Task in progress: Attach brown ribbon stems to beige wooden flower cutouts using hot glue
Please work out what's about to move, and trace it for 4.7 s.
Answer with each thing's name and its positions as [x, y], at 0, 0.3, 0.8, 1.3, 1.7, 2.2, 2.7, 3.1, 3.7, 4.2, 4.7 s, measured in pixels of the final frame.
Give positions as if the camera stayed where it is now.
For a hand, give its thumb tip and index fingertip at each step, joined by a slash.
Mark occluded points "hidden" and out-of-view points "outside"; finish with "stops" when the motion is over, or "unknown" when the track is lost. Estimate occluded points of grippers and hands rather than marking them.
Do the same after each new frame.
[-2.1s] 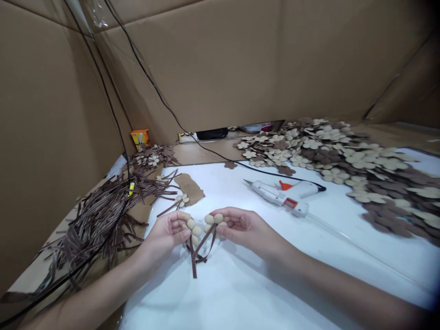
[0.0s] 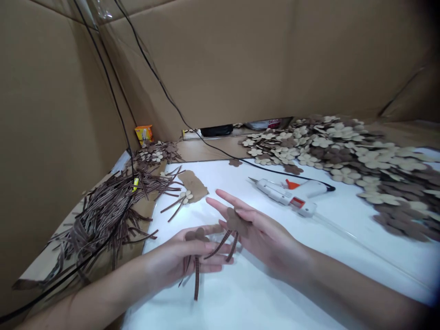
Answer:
layered flower with brown ribbon stems: [197, 238] [202, 248] [203, 246] [200, 248] [199, 238] [192, 216] hidden hidden hidden hidden hidden
layered flower with brown ribbon stems: [236, 222] [231, 225] [232, 222] [232, 226] [220, 245] [211, 220] hidden hidden hidden hidden hidden
left hand: [217, 245]/[226, 229] [228, 263]/[233, 256] [227, 261]/[228, 261] [204, 226]/[225, 239] [197, 214]/[219, 218] [214, 217]/[214, 218] unknown
right hand: [235, 208]/[218, 191] [230, 210]/[215, 193] [231, 207]/[217, 192] [231, 209]/[216, 196] [220, 230]/[202, 207] [235, 239]/[218, 203] [346, 177]/[320, 178] [345, 162]/[349, 150] [355, 177]/[327, 165] [336, 170]/[331, 168] [355, 160]/[341, 162]

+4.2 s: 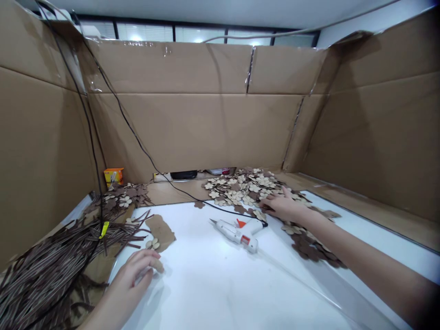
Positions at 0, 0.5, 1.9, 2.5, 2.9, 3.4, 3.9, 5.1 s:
white hot glue gun: [240, 235] [240, 235] [240, 235] [240, 235] [240, 235] [251, 251] [263, 300] [265, 298]
large beige flower cutout: hidden hidden [190, 258] [199, 285] stops
left hand: [154, 270]/[159, 276] [154, 271]/[159, 279] [152, 276]/[166, 272] [153, 300]/[177, 296] outside/[206, 288] outside/[206, 294] [179, 323]/[203, 299] [176, 317]/[200, 301]
right hand: [266, 209]/[263, 208] [273, 202]/[267, 203] [205, 246]/[203, 250] [236, 263]/[219, 249] [260, 227]/[237, 221] [254, 254]/[242, 246] [247, 273]/[245, 278] [251, 274]/[248, 279]

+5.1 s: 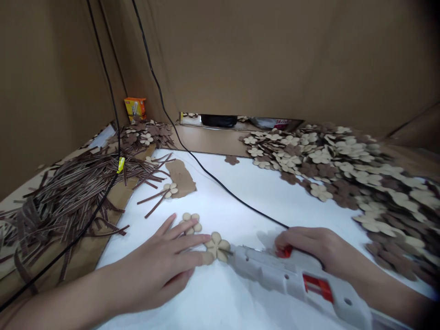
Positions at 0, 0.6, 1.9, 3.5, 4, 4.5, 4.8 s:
white hot glue gun: [294, 280] [329, 236] [231, 224] hidden hidden hidden hidden
left hand: [185, 263]/[215, 260] [176, 247]/[198, 244] [177, 240]/[199, 225] [179, 237]/[193, 235] [122, 195]/[124, 194] [123, 182]/[127, 177] [146, 176]/[146, 169]
right hand: [288, 254]/[280, 257] [305, 235]/[297, 228] [253, 225]/[244, 224] unknown

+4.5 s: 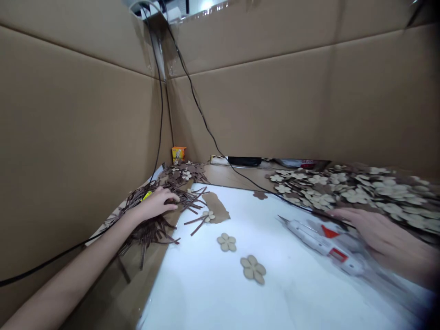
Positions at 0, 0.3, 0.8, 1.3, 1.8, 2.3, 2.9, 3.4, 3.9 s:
folded brown ribbon strip: hidden hidden [184, 190] [239, 217] [240, 224] [246, 220] [236, 221] stops
left hand: [177, 206]/[178, 203] [190, 203]/[189, 198] [195, 186]/[186, 192] [224, 222]/[213, 225] [229, 235]/[223, 241] [251, 225]/[231, 242] [247, 228]/[245, 238] [248, 231]/[241, 243] [248, 231]/[238, 246]
right hand: [359, 240]/[328, 217] [351, 241]/[315, 227] [297, 236]/[274, 221] [234, 218]/[225, 211] [242, 216]/[235, 212] [250, 211]/[246, 207] [235, 208]/[225, 195] [232, 211]/[237, 218] [232, 210]/[237, 218]

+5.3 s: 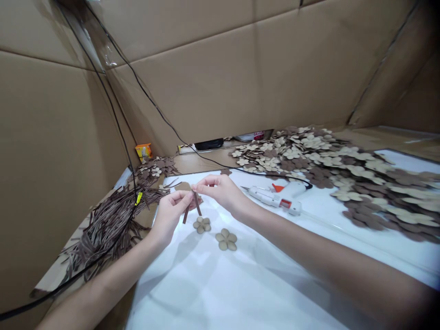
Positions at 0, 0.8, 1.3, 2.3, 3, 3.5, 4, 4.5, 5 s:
folded brown ribbon strip: [192, 202] [184, 230] [180, 245] [192, 241] [192, 242] [193, 243] [192, 246] stops
left hand: [195, 192]/[197, 199] [195, 213]/[190, 224] [197, 227]/[188, 238] [206, 223]/[198, 236] [201, 227]/[200, 236] [201, 229]/[199, 237] [200, 231]/[198, 235] stops
right hand: [191, 186]/[195, 195] [208, 214]/[194, 216] [208, 237]/[205, 225] [205, 225]/[206, 231] [206, 226]/[207, 230] [208, 228]/[209, 231] [208, 230]/[210, 230] [206, 230]/[206, 225] [204, 223]/[207, 220]

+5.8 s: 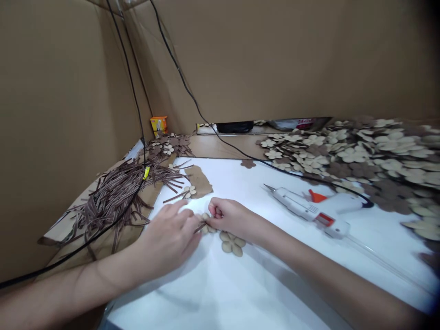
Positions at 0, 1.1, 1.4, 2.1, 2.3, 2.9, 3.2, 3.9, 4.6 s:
folded brown ribbon strip: [203, 224] [194, 231] [195, 232] [192, 237] [198, 230] [196, 231] [191, 229] stops
left hand: [197, 230]/[197, 221] [193, 218]/[200, 215] [187, 222]/[191, 224] [191, 229]/[193, 231] [192, 236]/[202, 229] [189, 254]/[204, 238] [183, 248]/[200, 234] [189, 258]/[208, 245] [188, 257]/[208, 245]
right hand: [206, 221]/[213, 217] [214, 224]/[209, 222] [216, 225]/[205, 224] [219, 226]/[206, 229] [222, 228]/[207, 230] [221, 230]/[203, 225] [213, 232]/[203, 225] [215, 230]/[204, 225] [216, 231]/[204, 221]

